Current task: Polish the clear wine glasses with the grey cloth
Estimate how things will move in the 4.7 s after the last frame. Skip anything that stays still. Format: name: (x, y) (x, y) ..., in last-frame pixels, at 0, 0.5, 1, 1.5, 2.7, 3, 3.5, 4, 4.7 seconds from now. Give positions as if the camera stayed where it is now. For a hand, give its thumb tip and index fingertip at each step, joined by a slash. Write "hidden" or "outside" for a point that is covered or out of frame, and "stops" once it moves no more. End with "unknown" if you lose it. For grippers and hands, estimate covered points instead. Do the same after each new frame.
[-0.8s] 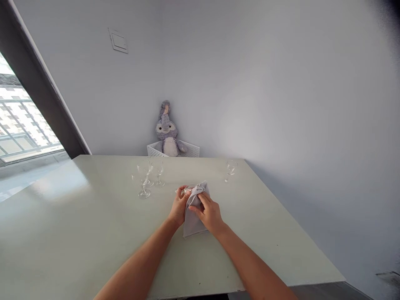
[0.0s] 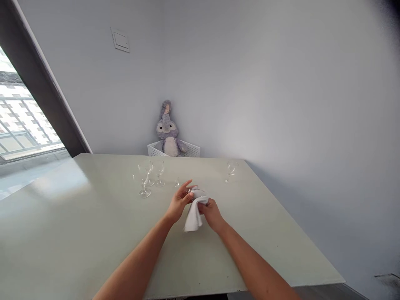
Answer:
grey cloth: (196, 209) (201, 212) (198, 209) (199, 206) (215, 189) (213, 190) (202, 193) (205, 194) (196, 196)
clear wine glass: (191, 190) (190, 192) (190, 191) (193, 193) (205, 198) (203, 197) (199, 188) (202, 188) (174, 189)
left hand: (192, 192)/(192, 181) (195, 195)/(190, 179) (194, 194)/(192, 181) (194, 198)/(195, 192) (200, 204)/(200, 201) (199, 201)/(198, 198) (191, 201)/(196, 188) (197, 197)/(199, 190) (180, 185)/(172, 182)
right hand: (197, 202)/(194, 204) (200, 199)/(197, 204) (198, 202)/(195, 203) (207, 206)/(204, 207) (219, 185)/(213, 186) (215, 190)/(212, 188) (197, 200)/(194, 197) (202, 195)/(199, 195) (199, 206)/(192, 197)

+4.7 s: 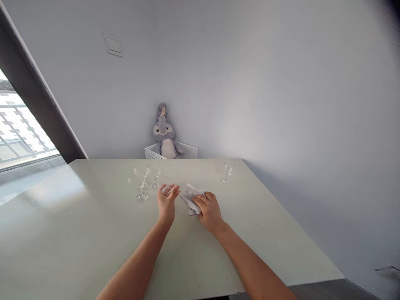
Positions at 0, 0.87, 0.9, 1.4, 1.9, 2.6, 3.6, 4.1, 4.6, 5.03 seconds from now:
grey cloth: (193, 198) (193, 220) (193, 220) (204, 217) (204, 217) (204, 217) (210, 197) (191, 206) (191, 204) (192, 212)
clear wine glass: (170, 192) (179, 194) (178, 194) (206, 199) (218, 173) stops
clear wine glass: (156, 176) (156, 176) (156, 176) (156, 176) (156, 176) (156, 176) (181, 185) (184, 193) stops
left hand: (176, 187)/(168, 184) (189, 197)/(174, 187) (187, 196)/(173, 186) (205, 213)/(195, 191) (204, 211)/(202, 199) (162, 186)/(156, 185) (175, 185)/(174, 184) (182, 190)/(183, 189) (184, 193)/(183, 189) (186, 194)/(186, 182)
right hand: (197, 208)/(189, 199) (188, 215)/(192, 212) (189, 213)/(192, 211) (200, 198)/(200, 200) (214, 180)/(214, 181) (210, 186)/(209, 190) (208, 189)/(210, 184) (191, 204)/(190, 192) (188, 204)/(186, 196) (195, 197)/(188, 201)

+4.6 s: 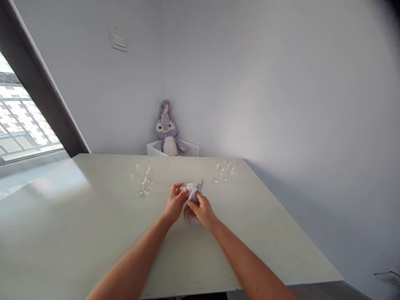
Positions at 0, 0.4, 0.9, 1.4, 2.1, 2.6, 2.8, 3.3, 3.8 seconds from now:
grey cloth: (193, 201) (193, 209) (196, 206) (195, 208) (194, 203) (192, 202) (192, 202) (203, 204) (215, 179)
left hand: (186, 190)/(185, 187) (188, 191)/(188, 180) (192, 193)/(192, 183) (193, 196)/(194, 185) (188, 191)/(190, 184) (190, 193)/(192, 185) (186, 188)/(189, 184) (189, 197)/(192, 191) (178, 191)/(180, 189)
right hand: (190, 202)/(188, 194) (196, 195)/(190, 198) (201, 190)/(196, 197) (199, 192)/(195, 197) (192, 200)/(192, 200) unknown

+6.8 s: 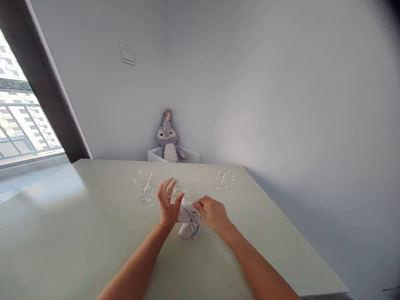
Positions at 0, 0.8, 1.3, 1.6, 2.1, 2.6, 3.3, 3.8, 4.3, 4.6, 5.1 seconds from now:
grey cloth: (190, 221) (190, 221) (190, 221) (190, 221) (195, 214) (195, 217) (212, 200) (194, 209) (193, 215) (196, 214) (193, 210)
clear wine glass: (171, 190) (251, 182) (243, 178) stops
clear wine glass: (144, 187) (144, 187) (144, 187) (144, 187) (145, 187) (155, 187) (181, 193) (188, 199) (187, 203) (189, 196) (187, 198)
left hand: (182, 194)/(166, 183) (200, 211)/(200, 197) (198, 206)/(198, 196) (138, 195)/(136, 193) (134, 195)/(140, 192) (148, 187)/(152, 189) (178, 191)/(178, 189) (190, 198)/(192, 193) (185, 194)/(191, 193) (189, 196)/(191, 188) (189, 194)/(192, 190)
right hand: (195, 205)/(195, 207) (245, 187)/(244, 188) (242, 187)/(245, 186) (208, 197)/(208, 201) (201, 203)/(197, 198) (197, 207)/(197, 209) (214, 193)/(210, 191) (192, 209)/(187, 204) (188, 215)/(186, 212) (195, 205)/(191, 205) (191, 211)/(189, 208)

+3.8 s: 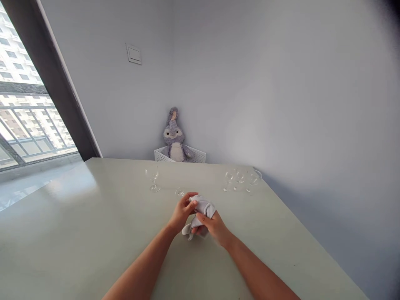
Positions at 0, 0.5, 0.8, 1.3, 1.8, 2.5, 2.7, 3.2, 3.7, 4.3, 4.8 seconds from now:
grey cloth: (200, 213) (199, 219) (202, 218) (199, 214) (200, 213) (218, 205) (213, 188) (212, 201) (199, 198) (207, 200) (206, 208)
clear wine glass: (193, 201) (193, 205) (195, 198) (192, 199) (194, 200) (198, 198) (191, 194) (206, 205) (209, 192) (189, 197) (195, 197)
left hand: (196, 200)/(198, 195) (191, 196)/(197, 194) (195, 198)/(197, 189) (194, 196)/(198, 191) (194, 196)/(194, 186) (189, 203)/(189, 209) (185, 200)/(184, 206) (200, 210)/(201, 206) (199, 209)/(202, 193) (190, 192)/(186, 187) (202, 203)/(195, 188)
right hand: (197, 212)/(192, 206) (193, 217)/(192, 214) (201, 208)/(196, 207) (197, 214)/(195, 210) (195, 214)/(194, 210) (219, 194)/(219, 200) (205, 209)/(206, 194) (219, 192)/(213, 192) (205, 202)/(199, 199) (212, 202)/(207, 198) (204, 205)/(201, 198)

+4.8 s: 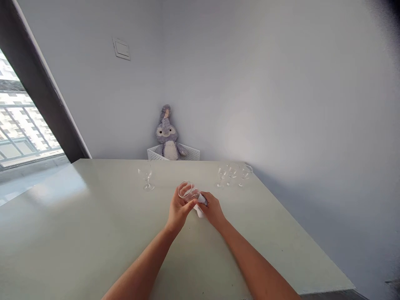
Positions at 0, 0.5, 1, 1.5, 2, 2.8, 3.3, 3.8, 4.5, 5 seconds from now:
grey cloth: (200, 204) (184, 221) (184, 239) (184, 239) (184, 239) (184, 239) (184, 241) (182, 237) (196, 206) (192, 216)
clear wine glass: (188, 193) (165, 181) (206, 195) (226, 179) stops
clear wine glass: (146, 178) (146, 178) (146, 178) (146, 178) (146, 178) (146, 178) (148, 178) (148, 179) (184, 194) (186, 200)
left hand: (195, 199)/(188, 184) (172, 184)/(160, 174) (206, 210)/(194, 186) (197, 201)/(193, 190) (194, 197)/(190, 189) unknown
right hand: (198, 201)/(195, 195) (190, 208)/(188, 209) (207, 199)/(204, 200) (223, 191)/(222, 192) (243, 188)/(244, 183) (192, 229)/(192, 212) (190, 227)/(187, 229) (202, 210)/(198, 211) (195, 203)/(192, 198) (190, 209)/(189, 206)

